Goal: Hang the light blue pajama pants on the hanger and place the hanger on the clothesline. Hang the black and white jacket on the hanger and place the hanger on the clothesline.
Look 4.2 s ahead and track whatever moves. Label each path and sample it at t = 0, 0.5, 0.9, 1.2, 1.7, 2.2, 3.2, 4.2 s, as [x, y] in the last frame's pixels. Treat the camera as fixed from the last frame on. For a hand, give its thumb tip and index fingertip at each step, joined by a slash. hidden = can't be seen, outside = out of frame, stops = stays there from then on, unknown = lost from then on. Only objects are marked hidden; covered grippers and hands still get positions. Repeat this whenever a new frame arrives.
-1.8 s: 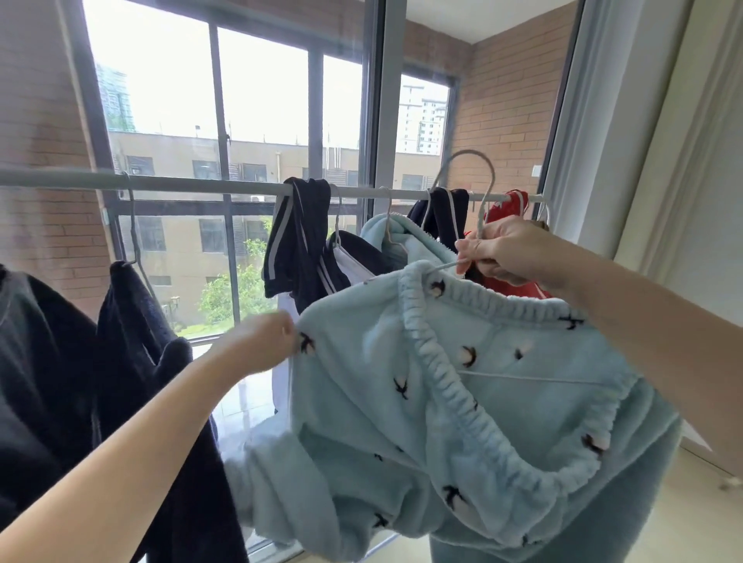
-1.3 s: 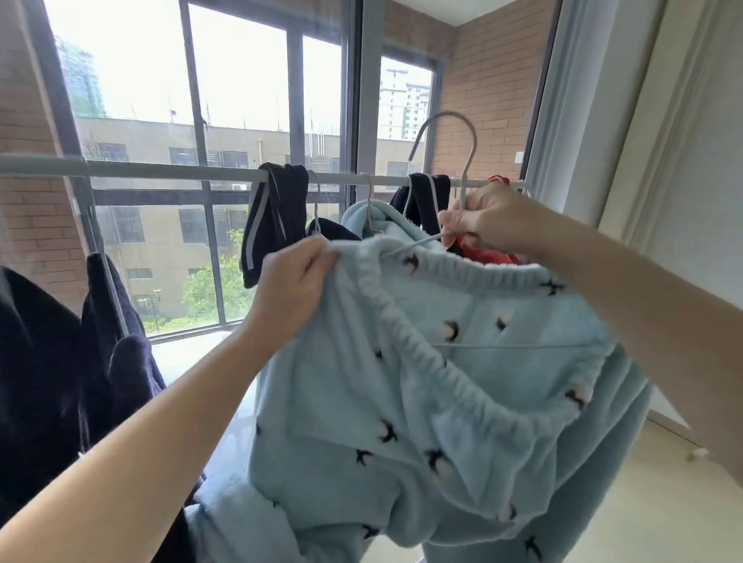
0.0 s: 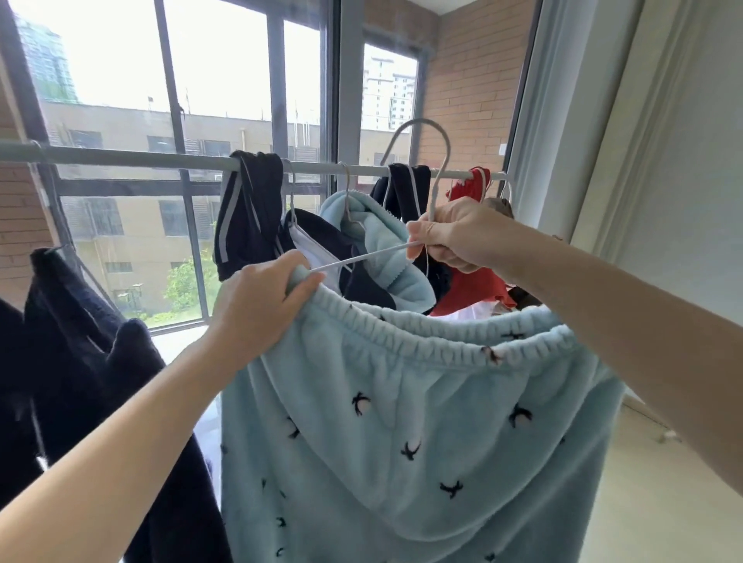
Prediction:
light blue pajama pants on a hanger: [412, 435] [352, 412] [340, 416] [319, 389] [217, 355] [177, 379] [178, 303] [316, 343]
black and white jacket on a hanger: [296, 250] [296, 250] [296, 250] [296, 250] [296, 250] [296, 250] [290, 295] [382, 282]
left hand: [321, 267]/[298, 281] [232, 260]/[228, 271] [219, 267]/[210, 284] [180, 278]/[168, 261] [137, 300]/[136, 311] [129, 300]/[133, 305] [167, 216]/[192, 211] [224, 187]/[249, 205]
right hand: [407, 225]/[406, 252] [484, 291]/[468, 289] [452, 294]/[438, 299] [377, 247]/[381, 268] [276, 225]/[281, 246] [238, 289]/[238, 302] [295, 230]/[298, 238] [371, 205]/[392, 227]

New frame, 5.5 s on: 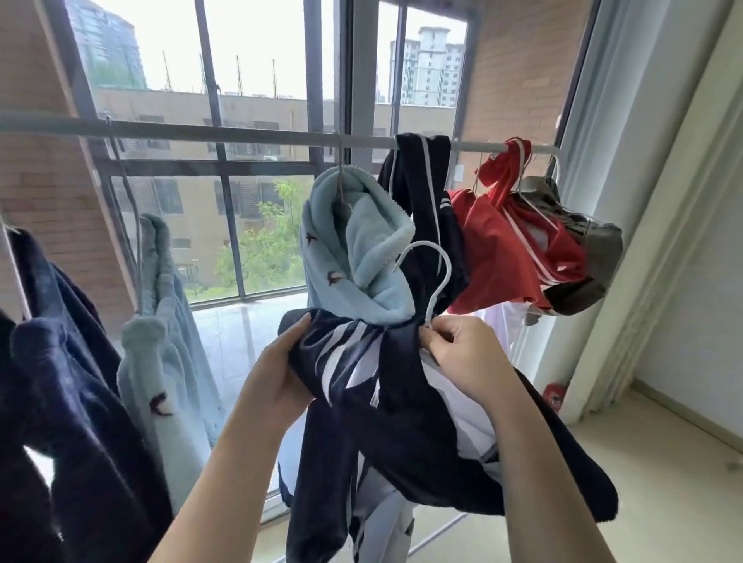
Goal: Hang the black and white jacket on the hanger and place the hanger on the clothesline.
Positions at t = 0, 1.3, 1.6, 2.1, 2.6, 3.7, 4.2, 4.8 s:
black and white jacket on a hanger: [401, 430] [433, 500] [421, 507] [398, 467] [432, 484] [388, 465] [364, 448] [347, 455]
left hand: [316, 318]/[334, 318] [327, 413]/[327, 415] [394, 447]/[391, 411] [254, 293]/[267, 293] [326, 333]/[329, 333] [311, 293]/[300, 307] [273, 309]/[271, 312] [278, 284]/[274, 296]
right hand: [419, 328]/[438, 354] [442, 348]/[459, 382] [437, 326]/[456, 361] [430, 332]/[444, 358] [454, 290]/[457, 322] [447, 261]/[433, 262] [505, 304]/[484, 311] [455, 320]/[442, 324]

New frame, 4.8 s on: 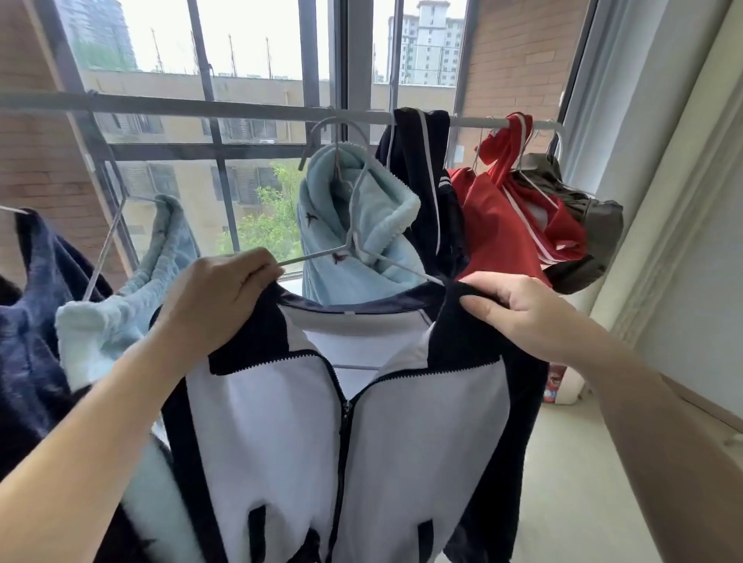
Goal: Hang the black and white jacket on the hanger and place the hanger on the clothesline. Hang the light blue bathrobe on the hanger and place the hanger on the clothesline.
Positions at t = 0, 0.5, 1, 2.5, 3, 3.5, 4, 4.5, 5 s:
black and white jacket on a hanger: [348, 430] [393, 420] [368, 426] [232, 274] [239, 257] [287, 274] [357, 270] stops
light blue bathrobe on a hanger: [354, 226] [354, 226] [354, 226] [354, 226] [327, 208] [427, 178] [540, 208] [551, 263] [525, 277]
left hand: [276, 262]/[273, 275] [272, 304]/[265, 301] [188, 283]/[199, 274] [243, 110]/[240, 85] [245, 111]/[227, 100] [235, 113]/[223, 106] [403, 194]/[398, 196] [416, 207]/[396, 237] [405, 265]/[394, 275]
right hand: [455, 297]/[443, 301] [388, 232]/[404, 267] [347, 252]/[348, 269] [253, 186]/[256, 195] [338, 173]/[343, 178] [376, 149]/[374, 157] [445, 180]/[430, 192] [490, 204]/[470, 212] [485, 188]/[466, 194]

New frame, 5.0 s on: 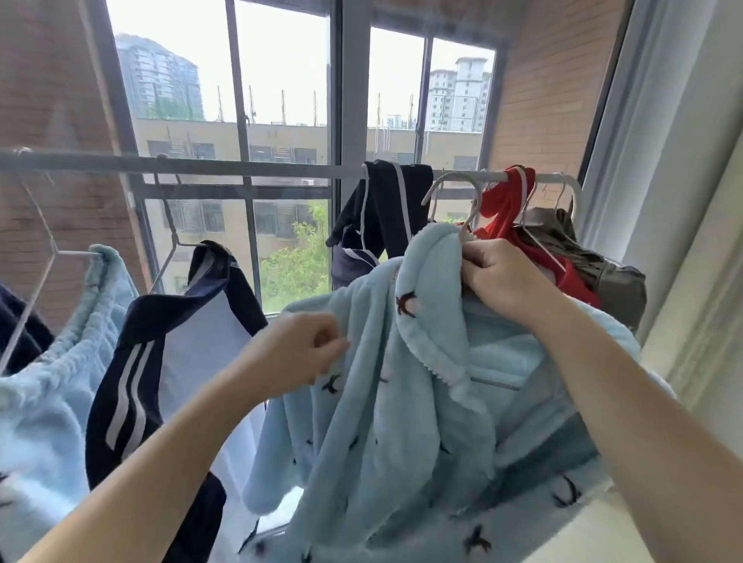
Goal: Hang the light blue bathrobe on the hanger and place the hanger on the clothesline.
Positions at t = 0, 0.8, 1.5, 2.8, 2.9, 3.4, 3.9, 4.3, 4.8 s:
light blue bathrobe on a hanger: [424, 418] [416, 423] [408, 460] [416, 450] [410, 447] [437, 474] [439, 463] [436, 495] [400, 522]
left hand: [347, 343]/[332, 355] [343, 311]/[331, 311] [335, 379]/[336, 378] [214, 305]/[221, 309] [234, 302]/[236, 308] [348, 394]/[345, 401] [327, 342]/[314, 326] [318, 349]/[311, 373] [327, 357]/[333, 360]
right hand: [446, 257]/[425, 262] [553, 333]/[555, 324] [490, 326]/[481, 344] [522, 374]/[523, 386] [520, 385]/[519, 388] [508, 374]/[519, 392] [512, 385]/[515, 398] [473, 383]/[487, 359] [419, 421]/[436, 452]

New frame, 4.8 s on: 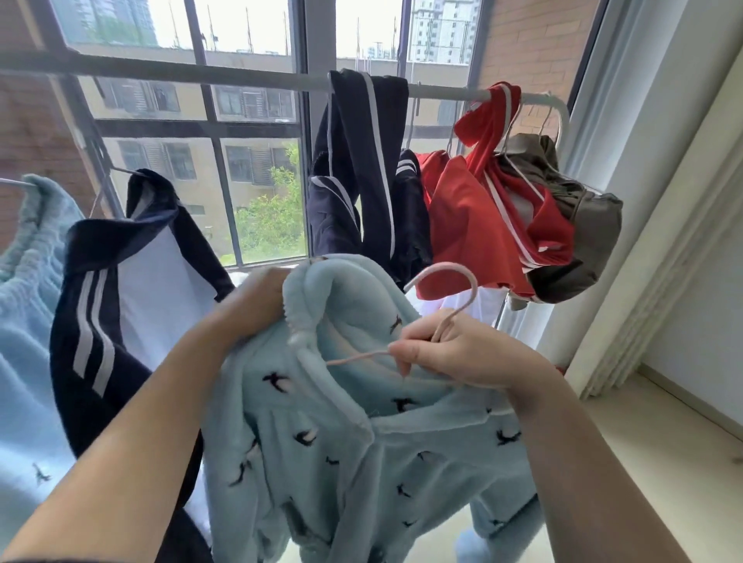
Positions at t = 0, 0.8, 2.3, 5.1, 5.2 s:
light blue bathrobe on a hanger: [366, 435] [406, 447] [350, 432] [365, 409] [364, 400]
left hand: [297, 290]/[304, 294] [233, 271]/[246, 269] [292, 315]/[271, 332] [322, 250]/[323, 261] [304, 243]/[329, 236]
right hand: [387, 345]/[404, 373] [454, 323]/[470, 357] [448, 315]/[436, 298] [376, 250]/[390, 267] [374, 241]/[386, 259]

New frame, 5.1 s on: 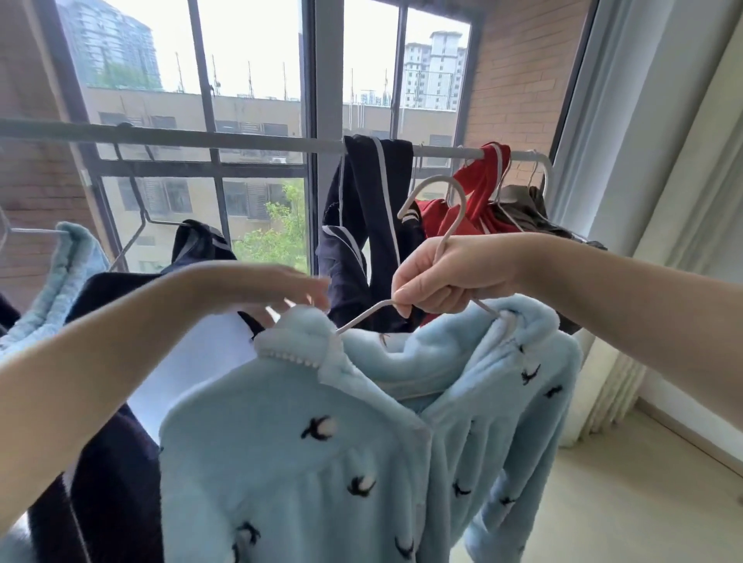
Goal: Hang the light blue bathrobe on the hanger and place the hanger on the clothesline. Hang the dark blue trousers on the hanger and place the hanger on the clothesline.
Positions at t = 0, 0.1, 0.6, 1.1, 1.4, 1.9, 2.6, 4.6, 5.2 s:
light blue bathrobe on a hanger: [389, 453] [388, 443] [374, 413] [351, 389] [349, 384] [357, 389] [316, 332] [291, 310] [291, 310]
dark blue trousers on a hanger: [348, 261] [348, 261] [348, 261] [348, 261] [348, 261] [348, 261] [348, 261] [454, 206] [531, 290]
left hand: [348, 302]/[341, 306] [339, 299]/[350, 286] [283, 283]/[274, 270] [236, 239]/[222, 228] [215, 224]/[207, 214] [257, 233]/[263, 215] [190, 171]/[168, 138] [301, 153]/[318, 133] [441, 262]/[426, 246]
right hand: [394, 300]/[409, 316] [392, 291]/[404, 308] [372, 248]/[366, 259] [493, 311]/[480, 316] [470, 307]/[453, 300] [336, 202]/[359, 231] [295, 189]/[290, 204] [346, 166]/[351, 178] [442, 222]/[452, 237]

